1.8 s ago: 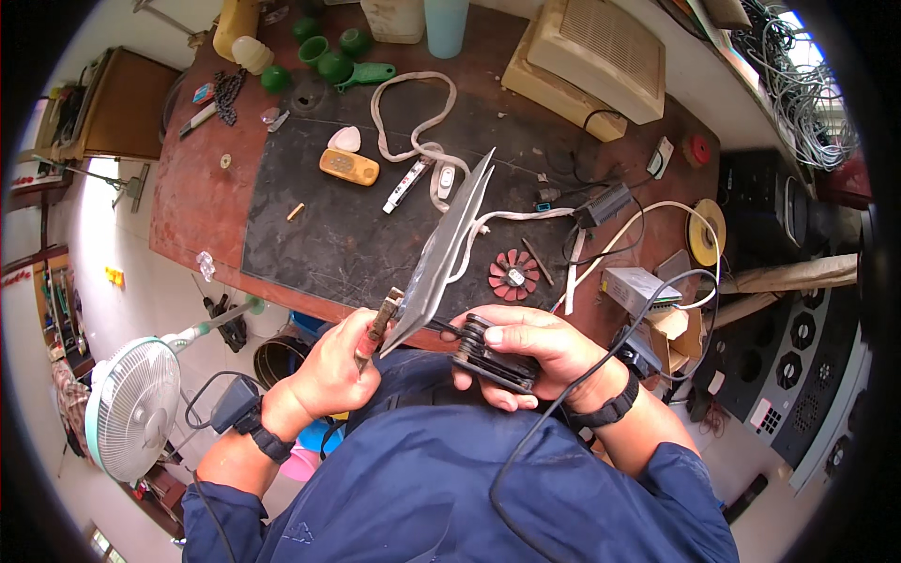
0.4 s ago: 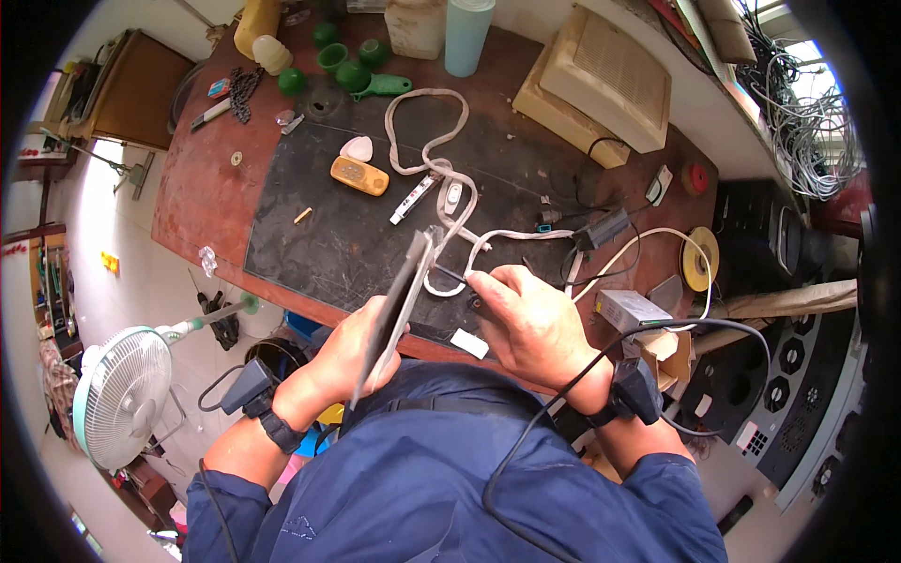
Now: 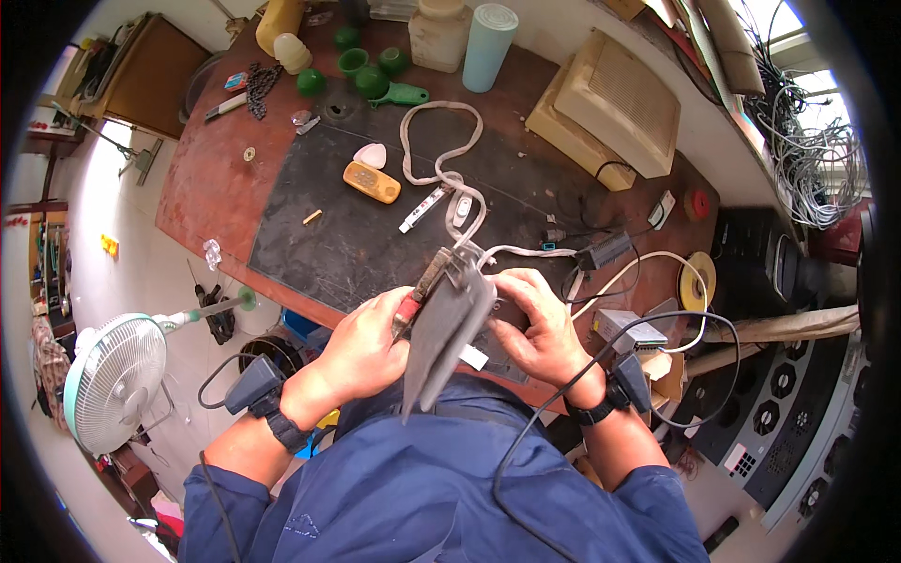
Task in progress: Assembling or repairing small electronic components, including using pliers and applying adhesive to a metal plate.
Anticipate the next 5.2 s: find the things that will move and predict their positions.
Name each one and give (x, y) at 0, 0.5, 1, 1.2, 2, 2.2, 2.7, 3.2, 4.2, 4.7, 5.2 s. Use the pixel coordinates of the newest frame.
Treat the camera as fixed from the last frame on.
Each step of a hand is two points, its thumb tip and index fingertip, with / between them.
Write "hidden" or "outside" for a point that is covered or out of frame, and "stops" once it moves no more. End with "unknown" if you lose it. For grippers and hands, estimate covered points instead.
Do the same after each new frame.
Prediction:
pliers with orange and red handles: (420, 293) (385, 266) (379, 271) (376, 274) (358, 290) stops
black folding hex key set: (507, 310) (500, 319) (493, 328) (493, 321) (480, 307) (498, 304) (509, 339) (517, 350) (483, 314) (468, 315) (486, 347)
teal license plate with white back: (458, 338) (586, 322) (521, 288) (480, 223) (475, 210) (465, 206) (507, 320) (505, 199) (472, 232) (430, 258) (436, 267)
dark gray backing sheet: (443, 335) (501, 328) (514, 298) (490, 191) (488, 179) (473, 170) (496, 263) (495, 272) (465, 231) (410, 252) (423, 260)
dark ribbed plastic bracket: (462, 267) (507, 271) (499, 276) (469, 254) (466, 263) (465, 266) (463, 272) (454, 256) hidden hidden (429, 311)
left hand: (403, 338)/(413, 293) (381, 299)/(371, 274) (424, 287)/(429, 272) (416, 273)/(419, 262) (436, 235)/(441, 240) (430, 252)/(429, 249) (450, 330)/(465, 312) (445, 313)/(450, 296) (434, 285)/(434, 280) (411, 283)/(412, 281) (414, 292)/(417, 291)
right hand: (495, 325)/(490, 282) (493, 340)/(488, 294) (495, 346)/(482, 302) (485, 344)/(474, 308) (492, 321)/(480, 304) (497, 310)/(486, 295) (540, 278)/(497, 274) (509, 323)/(488, 286) (475, 298)/(464, 272) (461, 322)/(448, 301) (476, 318)/(451, 321)

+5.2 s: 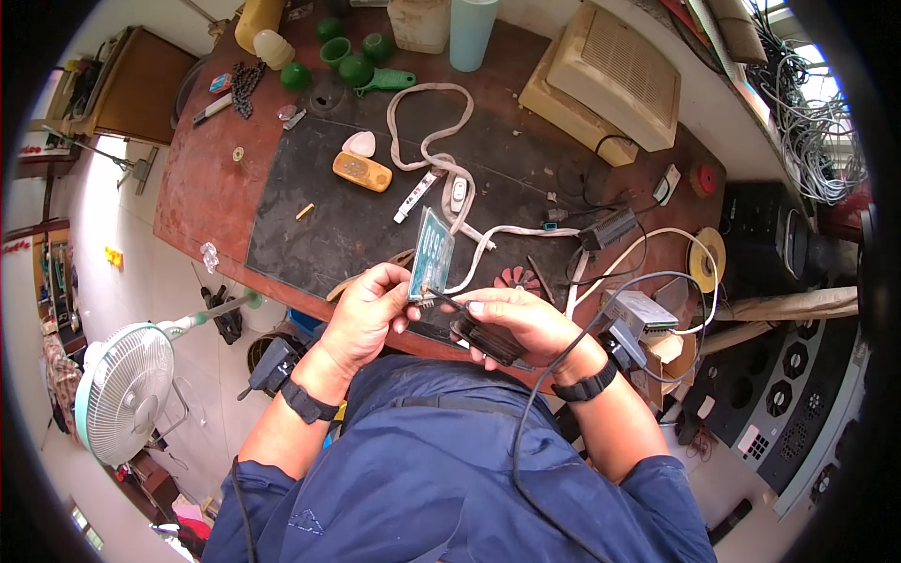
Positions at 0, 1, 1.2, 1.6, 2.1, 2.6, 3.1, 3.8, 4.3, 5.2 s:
black folding hex key set: (487, 336) (501, 333) (502, 336) (502, 336) (477, 314) (477, 317) (490, 321) (480, 304) (478, 290) hidden
teal license plate with white back: (432, 255) (456, 262) (447, 269) (439, 258) (436, 236) (445, 263) (445, 268) (441, 254) (422, 254) (437, 228)
dark gray backing sheet: (417, 248) (445, 262) (439, 269) (434, 258) (426, 238) (435, 266) (438, 268) hidden hidden (430, 230)
dark ribbed plastic bracket: (427, 301) hidden hidden hidden hidden hidden (444, 343) (439, 317) (417, 303) hidden
left hand: (410, 282)/(414, 281) (426, 299)/(428, 291) (420, 301)/(422, 295) (421, 297)/(418, 301) (412, 287)/(409, 294) (421, 272)/(427, 303) (430, 285)/(439, 290) (423, 284)/(429, 279) (393, 269)/(401, 266) (446, 264)/(448, 271)
right hand: (475, 307)/(450, 311) (489, 299)/(463, 326) (488, 303)/(462, 329) (479, 309)/(456, 320) (479, 322)/(458, 315) (480, 336)/(467, 301) (488, 341)/(463, 310) (475, 323)/(459, 294) (486, 302)/(486, 284) (467, 286)/(461, 250)

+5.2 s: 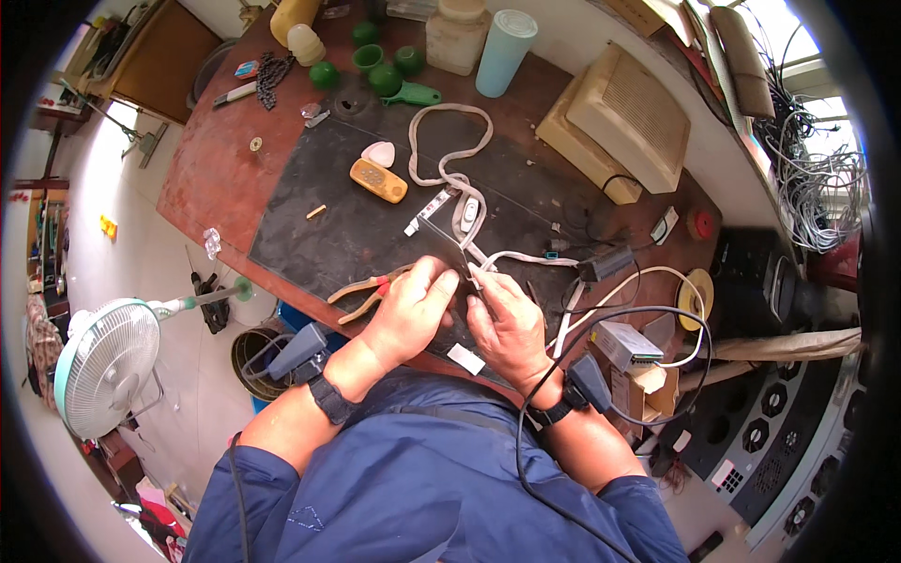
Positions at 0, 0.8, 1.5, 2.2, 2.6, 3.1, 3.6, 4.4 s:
teal license plate with white back: (449, 245) (446, 254) (438, 254) hidden hidden hidden (390, 302) (408, 266)
dark gray backing sheet: (442, 246) (437, 255) (431, 254) (432, 290) (422, 303) (421, 308) (365, 254) (368, 235)
dark ribbed plastic bracket: hidden hidden hidden (480, 291) (465, 309) (463, 311) (437, 278) (445, 273)
left hand: (454, 280)/(454, 287) (452, 279)/(458, 291) (441, 278)/(454, 295) (389, 282)/(397, 274) (412, 304)/(424, 294) (408, 304)/(425, 296) (348, 244)/(361, 243) (421, 312)/(432, 316)
right hand: (472, 303)/(471, 268) (471, 306)/(470, 273) (466, 304)/(463, 271) (484, 282)/(467, 262) (467, 281)/(447, 263) (463, 274)/(443, 265) (457, 270)/(438, 255) (495, 315)/(479, 295)

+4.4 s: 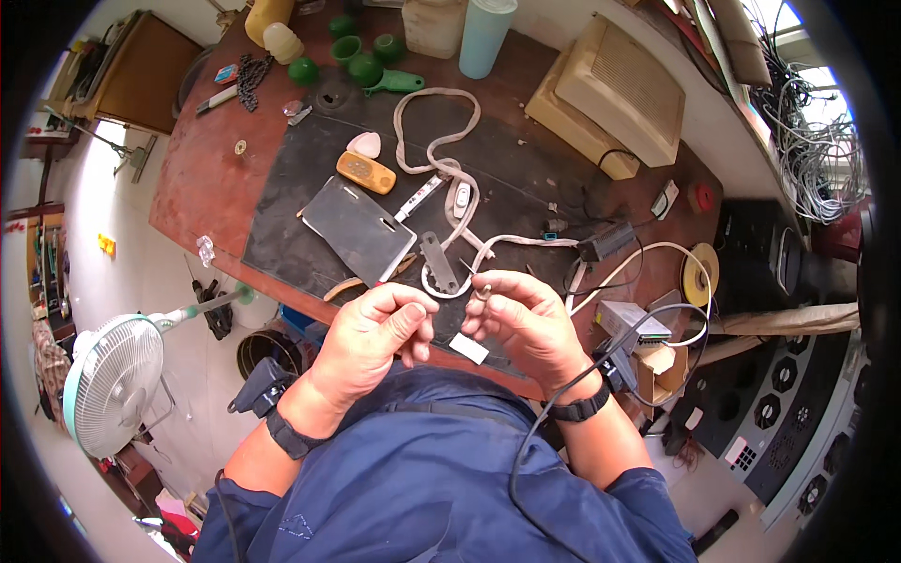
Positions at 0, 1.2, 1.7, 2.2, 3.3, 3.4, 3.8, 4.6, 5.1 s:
small rusty bolts with nuts: (483, 293) (467, 330) (468, 336) (489, 435) (471, 323) (470, 323) (465, 313) (425, 337) (354, 347)
left hand: (415, 305)/(428, 309) (451, 336)/(464, 318) (455, 345)/(464, 334) (478, 439)/(486, 434) (455, 321)/(460, 317) (452, 320)/(459, 317) (452, 316)/(453, 309) (417, 346)/(411, 334) (349, 355)/(347, 348)
right hand: (493, 303)/(475, 283) (488, 341)/(473, 318) (478, 352)/(475, 333) (516, 476)/(499, 449) (487, 336)/(481, 314) (483, 335)/(480, 312) (473, 326)/(477, 309) (428, 322)/(430, 353) (422, 329)/(432, 332)

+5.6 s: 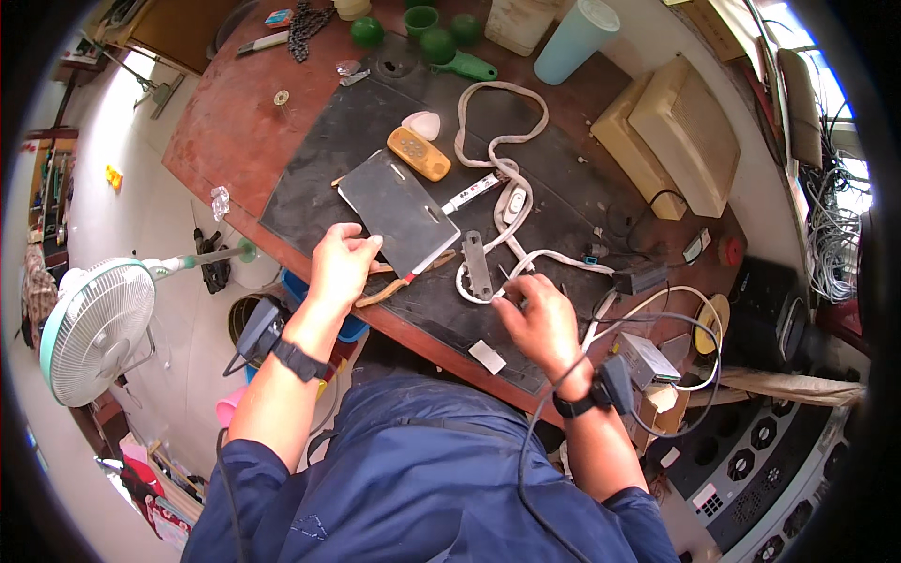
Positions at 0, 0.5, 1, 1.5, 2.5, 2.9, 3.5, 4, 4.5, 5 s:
teal license plate with white back: (438, 252) (438, 252) (438, 252) (404, 210) (294, 397) (319, 434) hidden hidden hidden hidden
dark gray backing sheet: (397, 213) (388, 216) (468, 308) (534, 317) (481, 332) (423, 371) (353, 415) (315, 419) (468, 401) (532, 363)
dark ribbed plastic bracket: (476, 265) (472, 258) (504, 310) (564, 308) (496, 325) (421, 367) (334, 414) (327, 414) (491, 408) (564, 374)
left hand: (378, 240)/(363, 232) (371, 231)/(366, 232) (447, 337)/(452, 327) (383, 219)/(382, 222) (294, 411)/(288, 393) (320, 447)/(316, 435) (261, 388)/(262, 389) (330, 453)/(338, 427) (428, 422)/(433, 411) (359, 312)/(365, 313)
right hand: (502, 302)/(514, 292) (478, 287)/(493, 274) (501, 331)/(503, 328) (551, 334)/(568, 288) (495, 351)/(499, 280) (426, 392)/(423, 325) (341, 435)/(347, 380) (337, 436)/(329, 396) (474, 424)/(471, 395) (540, 387)/(540, 359)

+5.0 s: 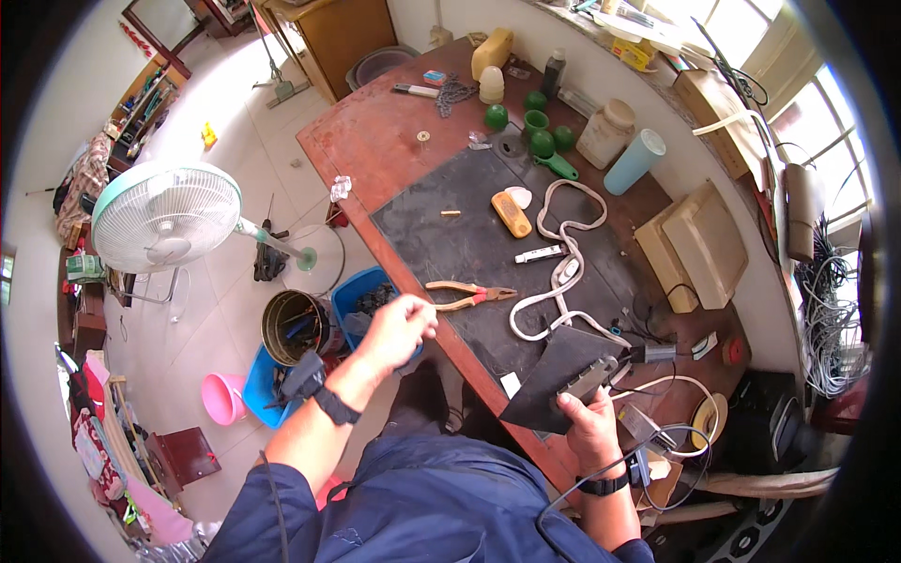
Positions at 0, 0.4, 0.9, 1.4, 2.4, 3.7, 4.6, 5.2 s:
dark gray backing sheet: (560, 379) (557, 379) (524, 362) (475, 327) (484, 360) (510, 344) (499, 318) (512, 347)
dark ribbed plastic bracket: (586, 386) (586, 385) (551, 365) (502, 319) (509, 355) (534, 347) (523, 319) (535, 356)
small cream round disc: (422, 137) (422, 137) (398, 161) hidden hidden hidden hidden hidden
left hand: (430, 309)/(432, 314) (427, 183)/(421, 172) (408, 186)/(404, 179) (343, 395)/(337, 389) (355, 359)/(352, 353) (457, 246)/(456, 238) (363, 187)/(362, 177) (475, 159)/(473, 150)
right hand: (563, 398)/(567, 378) (557, 398)/(566, 377) (523, 377)/(535, 357) (481, 344)/(487, 326) (488, 377)/(490, 366) (517, 354)/(525, 340) (529, 315)/(517, 305) (542, 358)/(534, 343)

